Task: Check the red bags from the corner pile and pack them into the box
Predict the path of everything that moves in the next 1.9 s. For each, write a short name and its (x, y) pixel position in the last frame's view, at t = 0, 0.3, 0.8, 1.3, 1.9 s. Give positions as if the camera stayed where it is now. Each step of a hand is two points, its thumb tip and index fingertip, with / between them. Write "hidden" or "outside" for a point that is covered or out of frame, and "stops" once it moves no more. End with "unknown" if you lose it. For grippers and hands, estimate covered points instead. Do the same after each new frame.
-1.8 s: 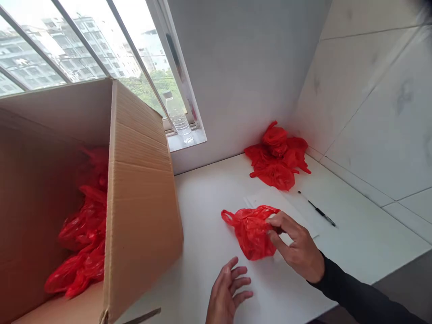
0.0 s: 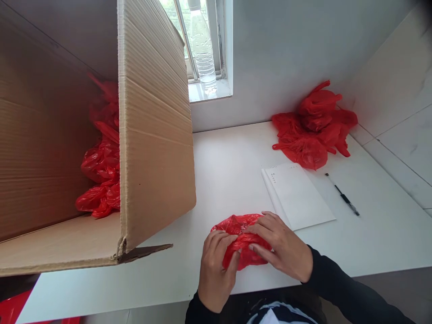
red plastic bag: (242, 239) (245, 239) (247, 241) (249, 246) (234, 261)
left hand: (237, 252)/(240, 239) (215, 247)/(217, 239) (228, 256)/(224, 235) (205, 276)/(210, 260) (215, 277)/(204, 268)
right hand: (253, 245)/(246, 235) (276, 231)/(271, 228) (269, 238)/(269, 230) (334, 278)/(352, 257) (258, 258)/(250, 254)

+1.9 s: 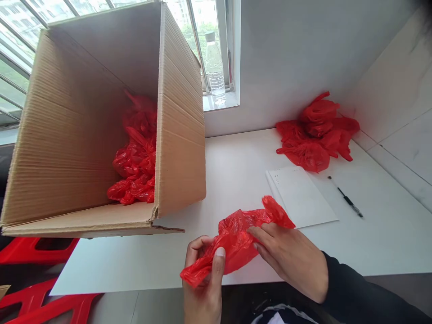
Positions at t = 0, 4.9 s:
red plastic bag: (238, 239) (244, 228)
left hand: (221, 248)/(212, 243) (231, 227)/(235, 237)

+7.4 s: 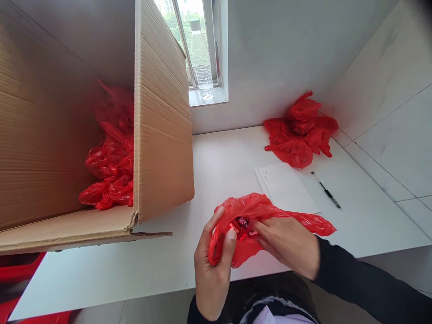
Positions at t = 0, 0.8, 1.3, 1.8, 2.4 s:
red plastic bag: (246, 227) (263, 231) (223, 256) (235, 245) (235, 239)
left hand: (234, 232)/(226, 212) (214, 223)/(227, 241) (261, 249)/(260, 226) unknown

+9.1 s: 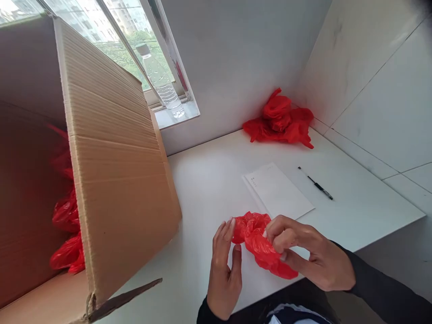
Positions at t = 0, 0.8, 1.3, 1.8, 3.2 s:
red plastic bag: (260, 241) (234, 244) (226, 253) (224, 259) (239, 262)
left hand: (239, 247)/(237, 223) (201, 261)/(200, 255) (189, 270)/(195, 261) (198, 280)/(198, 266) (206, 280)/(211, 266)
right hand: (281, 250)/(279, 258) (275, 222)/(272, 220) (281, 231)/(277, 227) (256, 277)/(244, 288) (255, 242)/(249, 243)

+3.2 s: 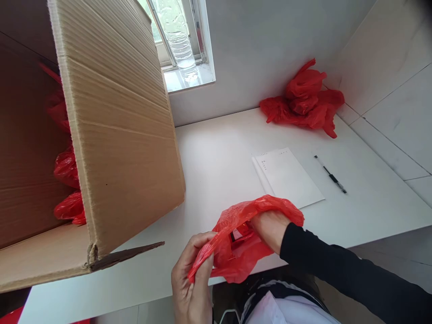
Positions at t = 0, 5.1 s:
red plastic bag: (243, 236) (236, 252)
left hand: (210, 247)/(214, 235) (198, 252)/(203, 240)

